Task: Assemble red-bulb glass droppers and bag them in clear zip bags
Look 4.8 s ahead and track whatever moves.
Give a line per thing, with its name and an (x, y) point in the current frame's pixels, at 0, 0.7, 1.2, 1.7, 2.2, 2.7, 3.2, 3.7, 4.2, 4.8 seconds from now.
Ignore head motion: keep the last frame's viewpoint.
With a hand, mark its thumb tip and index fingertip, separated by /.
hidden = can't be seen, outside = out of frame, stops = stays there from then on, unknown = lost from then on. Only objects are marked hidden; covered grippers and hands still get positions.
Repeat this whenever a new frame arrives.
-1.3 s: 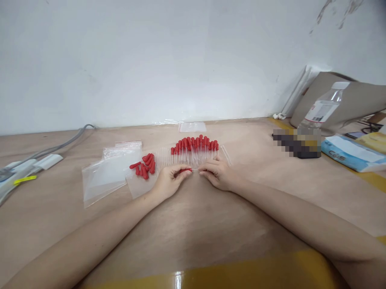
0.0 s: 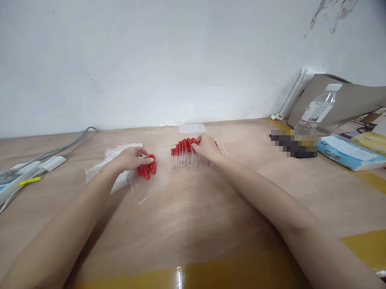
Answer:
red rubber bulb: hidden (146, 152) (184, 170) (183, 168) (183, 170) (187, 176) (189, 170) (219, 146) stops
clear glass dropper tube: (223, 150) (224, 152) (224, 140) (198, 166) (197, 171) (198, 175) (202, 169) (225, 157) stops
clear glass dropper tube: hidden hidden (225, 155) (225, 155) (225, 155) (225, 155) (225, 155) hidden hidden (226, 145)
left hand: (153, 161)/(147, 157) (146, 153)/(145, 153) (189, 173)/(189, 170) (187, 171)/(186, 167) (188, 171)/(190, 170) (193, 178)/(194, 176) (186, 172)/(186, 161) (151, 163)/(148, 161) (150, 160)/(145, 157) (147, 154)/(145, 151)
right hand: (195, 144)/(197, 142) (223, 154)/(229, 156) (223, 142)/(224, 147) (204, 170)/(199, 169) (202, 174)/(198, 173) (202, 173)/(200, 175) (202, 168)/(203, 172) (220, 150)/(222, 151) (224, 151)/(229, 148) (226, 144)/(223, 145)

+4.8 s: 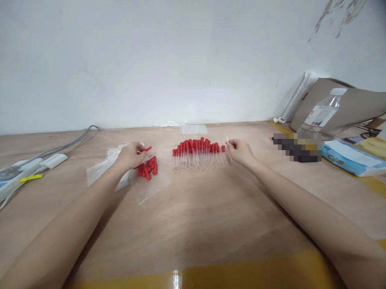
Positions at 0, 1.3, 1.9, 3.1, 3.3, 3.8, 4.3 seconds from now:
red rubber bulb: (147, 149) (187, 174) (188, 173) (216, 146) hidden hidden hidden
clear glass dropper tube: (228, 147) (198, 173) (197, 173) (219, 158) hidden hidden hidden
red rubber bulb: hidden hidden hidden hidden hidden (192, 162) (207, 159)
left hand: (149, 153)/(147, 150) (192, 177)/(193, 176) (192, 177)/(195, 174) (155, 163)/(150, 163) (154, 161)/(149, 165) (188, 164)/(187, 164) (175, 156)/(171, 156)
right hand: (228, 145)/(225, 147) (203, 173)/(199, 174) (198, 174)/(197, 179) (217, 150)/(217, 151) (211, 155)/(210, 157) (193, 166)/(192, 165) (206, 162)/(203, 160)

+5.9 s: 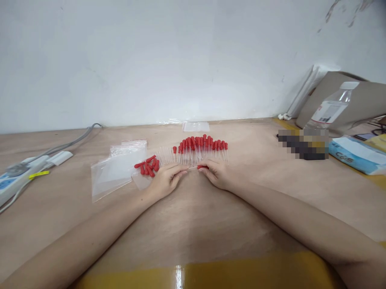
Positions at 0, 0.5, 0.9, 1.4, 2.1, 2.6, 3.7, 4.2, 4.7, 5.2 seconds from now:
red rubber bulb: (202, 167) (202, 173) (200, 172) (203, 158) (208, 137) hidden hidden hidden hidden hidden
red rubber bulb: hidden hidden hidden hidden hidden hidden (184, 164) (185, 171) (187, 175) (188, 177)
clear glass dropper tube: hidden hidden hidden hidden hidden hidden (203, 163) (199, 170) (199, 175) (197, 178)
left hand: (185, 172)/(191, 169) (184, 177)/(191, 173) (188, 176)/(193, 173) (189, 176)/(193, 166) (155, 157)/(152, 157) (153, 157)/(148, 157) (181, 165)/(184, 159) (187, 172)/(189, 171) (190, 178)/(193, 178) (191, 181)/(193, 179)
right hand: (201, 169)/(197, 169) (199, 176)/(197, 175) (197, 176)/(197, 175) (195, 163)/(196, 157) (206, 135)/(211, 135) (169, 157)/(173, 158) (211, 166)/(205, 163) (206, 173)/(202, 172) (206, 175)/(203, 176) (201, 176)/(204, 184)

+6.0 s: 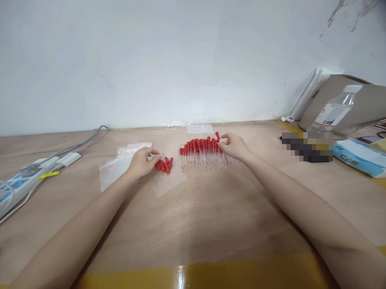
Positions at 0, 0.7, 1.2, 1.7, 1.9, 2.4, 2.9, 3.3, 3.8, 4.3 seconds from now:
red rubber bulb: (218, 135) (217, 144) hidden hidden hidden hidden hidden hidden hidden hidden
red rubber bulb: hidden hidden (162, 164) (167, 157) (174, 157) (190, 169) (191, 176) (192, 179) (192, 179) (233, 137)
clear glass dropper tube: hidden hidden hidden (176, 156) (193, 148) (203, 169) (203, 176) (204, 178) (202, 179) (240, 147)
left hand: (160, 155)/(158, 155) (165, 160)/(165, 163) (173, 166)/(170, 161) (167, 157)/(166, 158) (173, 159)/(174, 156) (190, 172)/(193, 170) (195, 178)/(196, 177) (196, 181)/(198, 181) (196, 181)/(198, 180) (163, 153)/(160, 152)
right hand: (219, 144)/(220, 139) (216, 148)/(215, 146) (180, 157)/(180, 155) (174, 155)/(179, 155) (194, 154)/(195, 156) (216, 174)/(208, 171) (212, 178)/(207, 177) (212, 178)/(209, 179) (206, 178)/(210, 184) (236, 144)/(235, 144)

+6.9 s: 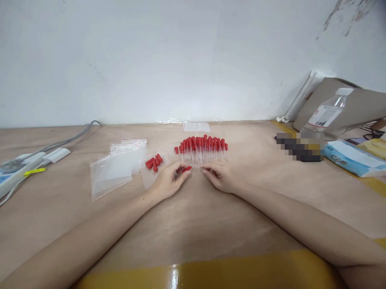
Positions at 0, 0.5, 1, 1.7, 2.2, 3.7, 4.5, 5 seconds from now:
red rubber bulb: (186, 169) (188, 174) (189, 177) (189, 175) (211, 134) (206, 137) stops
clear glass dropper tube: (199, 168) (199, 174) (199, 177) (200, 174) (215, 145) hidden hidden hidden
red rubber bulb: hidden hidden hidden hidden hidden (155, 156) (185, 171) (185, 170)
left hand: (189, 171)/(189, 170) (189, 175)/(193, 175) (192, 179)/(194, 179) (191, 177)/(191, 168) (158, 153)/(154, 153) (159, 159)/(157, 156) (189, 175)/(187, 172) (190, 173)/(191, 169)
right hand: (206, 173)/(200, 169) (205, 176)/(200, 174) (206, 176)/(202, 177) (202, 172)/(203, 178) (212, 141)/(213, 137) (172, 159)/(175, 158) (204, 181)/(208, 179) (205, 174)/(206, 175)

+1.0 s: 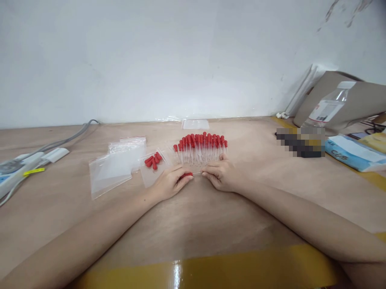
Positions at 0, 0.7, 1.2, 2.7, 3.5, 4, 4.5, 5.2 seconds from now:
red rubber bulb: (188, 174) (188, 172) (210, 131) (204, 133) stops
clear glass dropper tube: (198, 174) (199, 171) (215, 142) hidden hidden hidden hidden hidden
red rubber bulb: hidden hidden hidden (154, 154) (184, 169) (184, 168) (187, 172) (190, 172)
left hand: (191, 177)/(193, 176) (190, 175)/(190, 165) (157, 152)/(153, 151) (158, 157)/(156, 154) (188, 173)/(186, 170) (189, 170)/(190, 166) (191, 173)/(193, 174) (192, 175)/(195, 172)
right hand: (205, 173)/(201, 174) (201, 170)/(203, 175) (211, 138)/(212, 134) (171, 157)/(174, 156) (204, 178)/(207, 176) (204, 171)/(205, 172) (204, 169)/(204, 171) (206, 170)/(199, 170)

